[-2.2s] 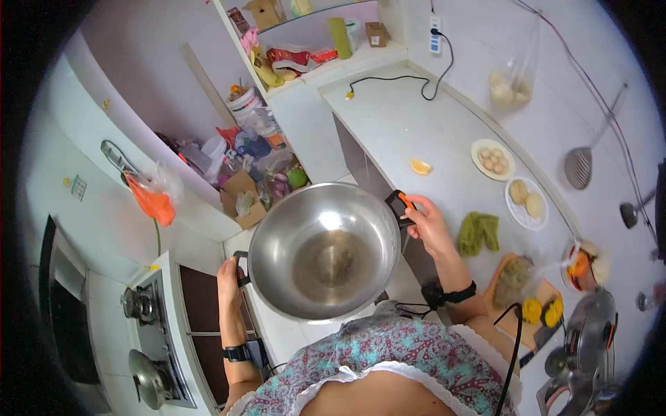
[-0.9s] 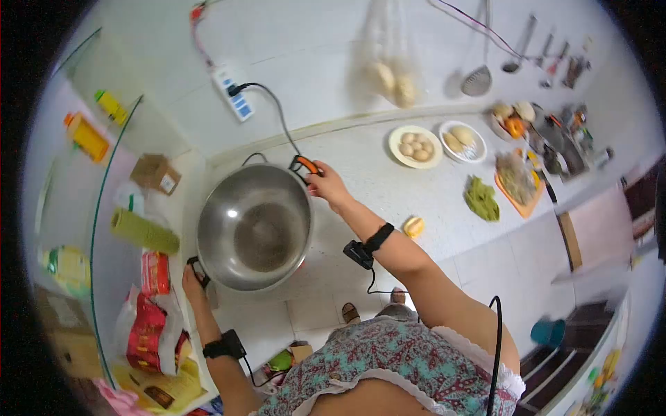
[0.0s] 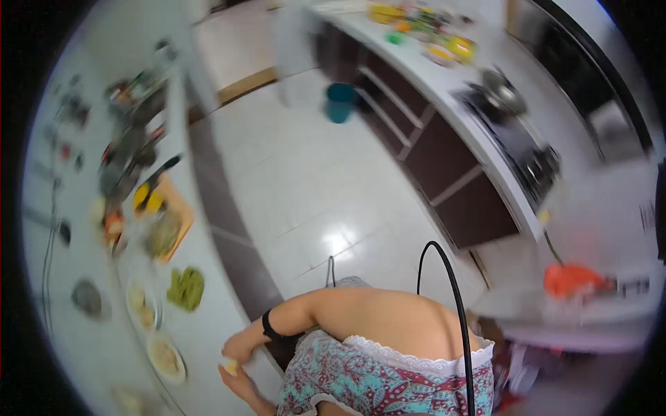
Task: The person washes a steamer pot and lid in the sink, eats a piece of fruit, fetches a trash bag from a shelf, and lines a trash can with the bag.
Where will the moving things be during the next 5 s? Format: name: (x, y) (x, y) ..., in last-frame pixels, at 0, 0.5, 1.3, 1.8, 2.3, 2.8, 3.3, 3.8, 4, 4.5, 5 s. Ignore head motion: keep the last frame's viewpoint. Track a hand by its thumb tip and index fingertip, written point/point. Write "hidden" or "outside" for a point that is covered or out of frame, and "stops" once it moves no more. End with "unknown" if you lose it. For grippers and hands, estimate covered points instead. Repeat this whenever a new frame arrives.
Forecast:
orange wedge: (230, 366) (246, 296) (453, 242) (406, 197) (235, 183) (165, 195) (150, 220) (162, 264) (155, 259) (125, 224) (125, 210)
left hand: (236, 367)/(219, 365) (261, 304)/(244, 286) (465, 254)/(462, 233) (431, 206)/(429, 180) (195, 199)/(197, 180) (140, 205)/(148, 199) (127, 229)/(132, 225) (143, 276)/(143, 268) (134, 271)/(135, 261) (109, 226)/(111, 218) (105, 214)/(107, 209)
right hand: (242, 364)/(231, 357) (270, 302)/(271, 295) (475, 260)/(464, 255) (435, 205)/(422, 183) (221, 186)/(216, 162) (146, 189)/(142, 188) (127, 199)/(134, 213) (132, 244)/(142, 255) (130, 237)/(135, 248) (111, 192)/(112, 207) (109, 182)/(106, 196)

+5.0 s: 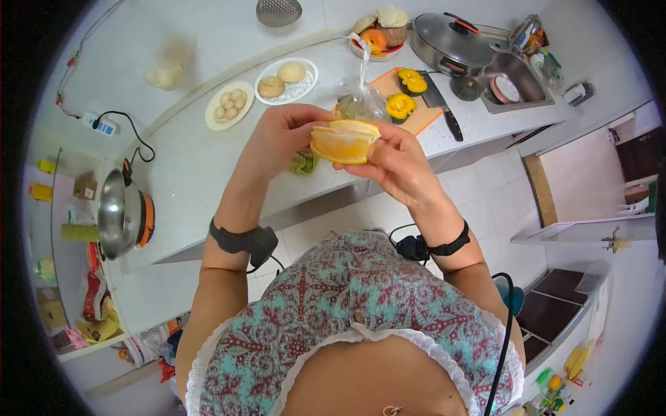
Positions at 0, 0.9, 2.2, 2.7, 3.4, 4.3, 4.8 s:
orange wedge: (344, 141) (369, 129) (403, 84) (543, 46) hidden hidden hidden
orange peel: hidden hidden (448, 60) (500, 15) hidden hidden hidden
left hand: (320, 125)/(332, 122) (346, 121)/(344, 108) (392, 79)/(389, 72) (533, 41)/(542, 47) (645, 158)/(646, 162) (624, 146)/(624, 147) (620, 132)/(620, 132)
right hand: (363, 146)/(345, 130) (384, 132)/(387, 129) (437, 120)/(437, 123) (482, 135)/(481, 134) (600, 187)/(597, 185) (630, 185)/(630, 184) (646, 188)/(645, 187)

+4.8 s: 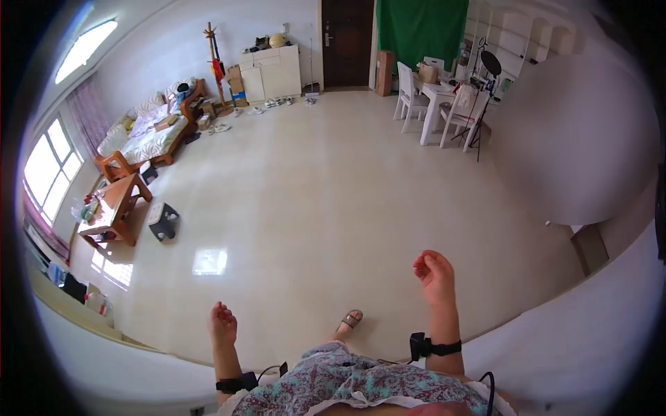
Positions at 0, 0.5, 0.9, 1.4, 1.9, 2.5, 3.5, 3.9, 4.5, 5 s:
left hand: (217, 304)/(218, 304) (421, 138)/(422, 140) (448, 119)/(450, 120) (471, 109)/(472, 110) (513, 108)/(514, 108) (505, 104)/(505, 105) (521, 98)/(522, 99) (529, 100)/(530, 102) (533, 95)/(533, 97) (530, 88)/(529, 90)
right hand: (428, 257)/(424, 254) (518, 200)/(517, 199) (533, 162)/(532, 162) (535, 129)/(534, 128) (554, 131)/(553, 130) (535, 90)/(530, 88) (537, 104)/(536, 107) (539, 100)/(539, 101) (539, 99)/(538, 100) (535, 105)/(536, 104)

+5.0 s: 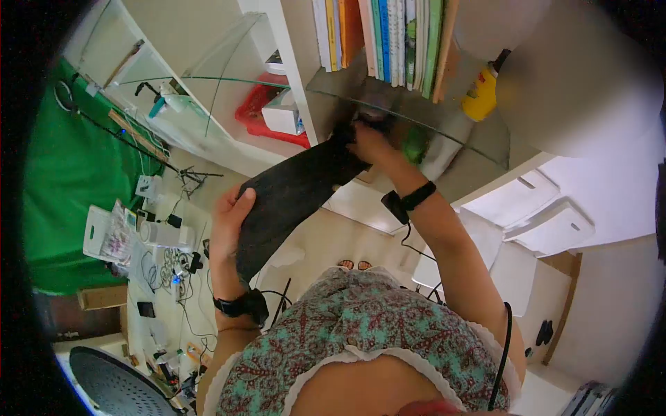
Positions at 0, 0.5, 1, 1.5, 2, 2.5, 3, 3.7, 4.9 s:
black plastic bag with gold print: (291, 194) (216, 218) (385, 247) (457, 367) outside outside outside hidden hidden
left hand: (250, 189)/(262, 188) (167, 259)/(171, 230) (358, 258)/(365, 247) (445, 339)/(457, 329) outside outside outside unknown
right hand: (349, 145)/(351, 124) (351, 136)/(355, 125) (433, 222)/(399, 210) (462, 382)/(464, 375) outside outside outside unknown

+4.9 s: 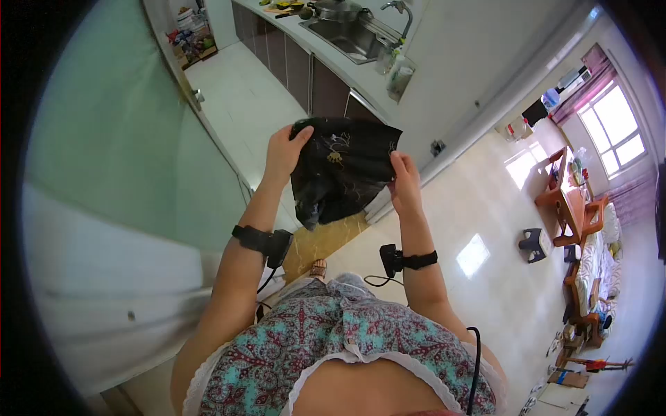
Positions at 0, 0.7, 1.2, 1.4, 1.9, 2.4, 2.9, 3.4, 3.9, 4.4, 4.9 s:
black plastic bag with gold print: (341, 166) (299, 69) (251, 46) (226, 32) (188, 38) (166, 51) (161, 55) (160, 59) (165, 55) (168, 50) (168, 50)
left hand: (311, 128)/(309, 134) (293, 51)/(301, 51) (229, 36)/(233, 38) (199, 36)/(202, 37) (171, 39)/(172, 40) (158, 60)/(164, 64) (147, 71)/(148, 71) (145, 77)/(144, 77) (151, 75)/(152, 77) (147, 76)/(151, 76) (151, 68)/(143, 69)
right hand: (396, 153)/(392, 153) (308, 60)/(305, 57) (252, 34)/(255, 40) (252, 14)/(250, 19) (200, 40)/(198, 43) (175, 43)/(172, 46) (168, 44)/(164, 47) (171, 45)/(168, 49) (173, 36)/(168, 44) (178, 32)/(170, 34) (177, 30)/(172, 37)

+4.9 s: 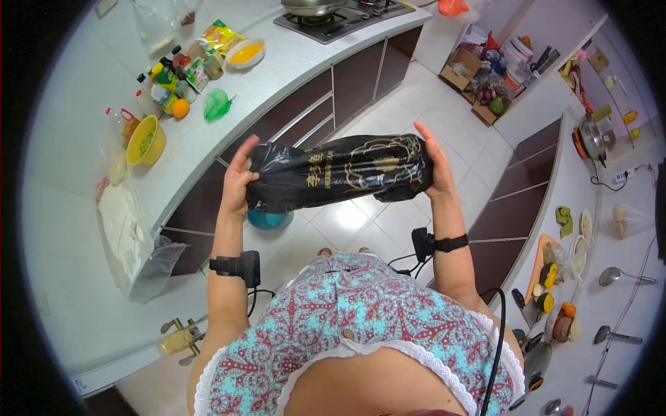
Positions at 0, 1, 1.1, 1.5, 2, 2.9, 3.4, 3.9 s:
black plastic bag with gold print: (339, 172) (306, 152) (306, 156) (299, 160) (298, 155) (317, 175) (310, 170) (317, 169)
left hand: (256, 175)/(256, 140) (214, 175)/(207, 138) (214, 174)/(203, 139) (209, 175)/(202, 142) (230, 153)/(217, 137) (295, 152)/(269, 122) (305, 164)/(283, 138) (276, 174)/(271, 163)
right hand: (429, 140)/(415, 126) (412, 128)/(401, 122) (421, 124)/(406, 118) (400, 142)/(396, 124) (382, 151)/(366, 147) (344, 138)/(339, 138) (327, 146)/(326, 149) (366, 146)/(362, 143)

